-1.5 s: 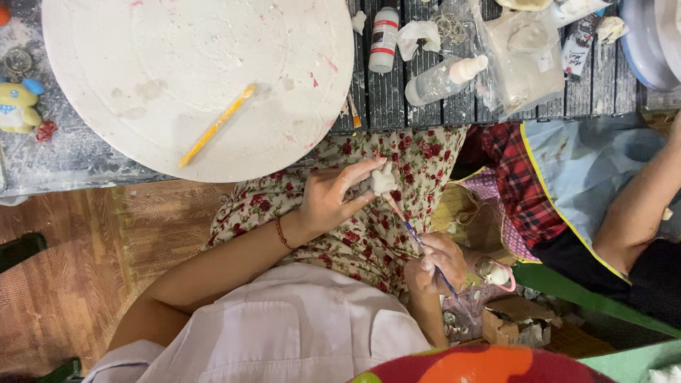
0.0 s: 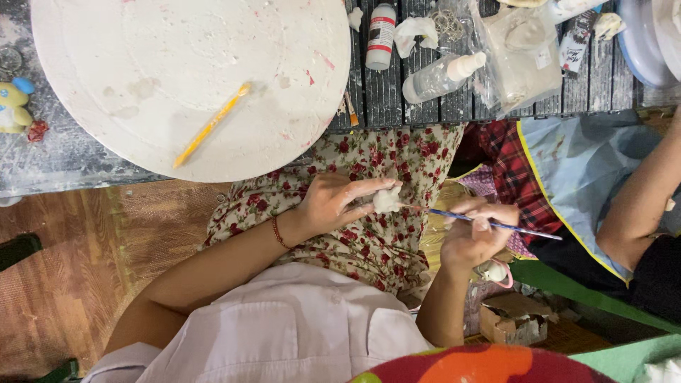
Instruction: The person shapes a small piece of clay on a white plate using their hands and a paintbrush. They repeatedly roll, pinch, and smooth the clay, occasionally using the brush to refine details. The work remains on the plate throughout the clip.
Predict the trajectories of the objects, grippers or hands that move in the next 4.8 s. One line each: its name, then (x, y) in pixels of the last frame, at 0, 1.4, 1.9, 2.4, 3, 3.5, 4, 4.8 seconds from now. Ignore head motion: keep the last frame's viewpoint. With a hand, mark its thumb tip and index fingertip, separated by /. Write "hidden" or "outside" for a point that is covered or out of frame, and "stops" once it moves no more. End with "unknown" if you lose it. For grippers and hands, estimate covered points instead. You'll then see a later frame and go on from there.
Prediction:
small white clay figure: (387, 199) (384, 184) (383, 179) (382, 178) (390, 199) (390, 204) (389, 203) (382, 183)
blue-handled paintbrush: (480, 221) (430, 261) (420, 256) (418, 252) (478, 215) (484, 218) (480, 221) (450, 241)
left hand: (376, 208)/(385, 179) (377, 201)/(379, 159) (376, 196)/(379, 155) (373, 193)/(379, 157) (379, 210)/(394, 179) (379, 213)/(395, 187) (378, 213)/(393, 186) (377, 201)/(377, 160)
right hand: (486, 213)/(483, 212) (426, 250)/(430, 250) (415, 248)/(423, 250) (413, 255)/(419, 249) (487, 211)/(483, 209) (489, 211)/(486, 210) (488, 214)/(486, 209) (450, 241)/(445, 235)

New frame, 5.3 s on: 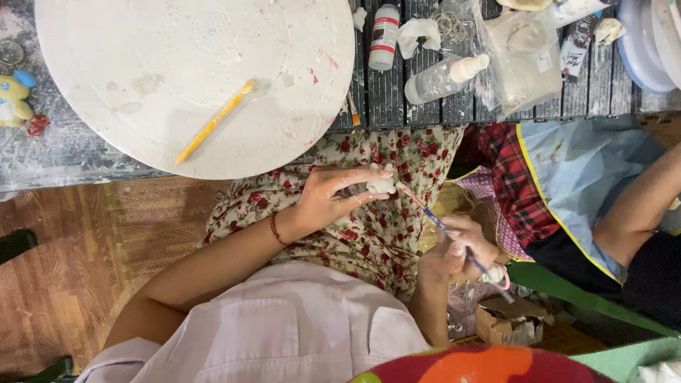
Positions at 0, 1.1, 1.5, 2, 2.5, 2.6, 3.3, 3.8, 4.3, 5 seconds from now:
blue-handled paintbrush: (453, 240) (420, 256) (421, 255) (425, 253) (432, 252) (424, 257) (415, 259) (425, 258) (447, 255) (430, 261)
left hand: (376, 198)/(383, 171) (378, 196)/(382, 172) (375, 195)/(379, 163) (376, 193)/(380, 162) (371, 189)/(375, 158) (370, 190)/(375, 158) (369, 189)/(376, 159) (368, 189)/(381, 160) stops
right hand: (453, 241)/(452, 235) (418, 251)/(414, 254) (413, 251)/(418, 242) (422, 249)/(419, 244) (420, 254)/(420, 246) (416, 248)/(416, 243) (413, 252)/(407, 240) (427, 255)/(425, 243) (442, 255)/(442, 237) (431, 261)/(431, 249)

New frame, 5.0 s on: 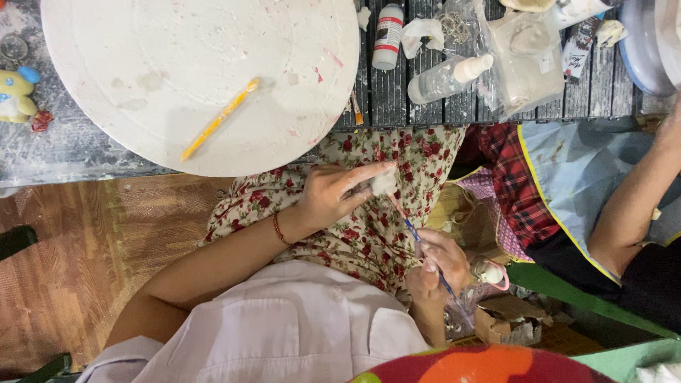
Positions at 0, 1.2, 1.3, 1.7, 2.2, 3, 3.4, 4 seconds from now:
blue-handled paintbrush: (431, 261) (464, 227) (463, 223) (464, 226) (443, 253) (465, 235) (457, 247) (447, 253)
left hand: (375, 192)/(386, 162) (379, 205)/(390, 185) (377, 207)/(389, 183) (374, 206)/(388, 178) (375, 203)/(390, 169) (375, 200)/(390, 165) (375, 199)/(389, 162) (375, 200)/(386, 159)
right hand: (431, 260)/(432, 249) (469, 218)/(465, 220) (467, 215)/(466, 215) (471, 218)/(473, 217) (439, 248)/(438, 247) (467, 234)/(470, 230) (470, 244)/(470, 232) (439, 266)/(446, 243)

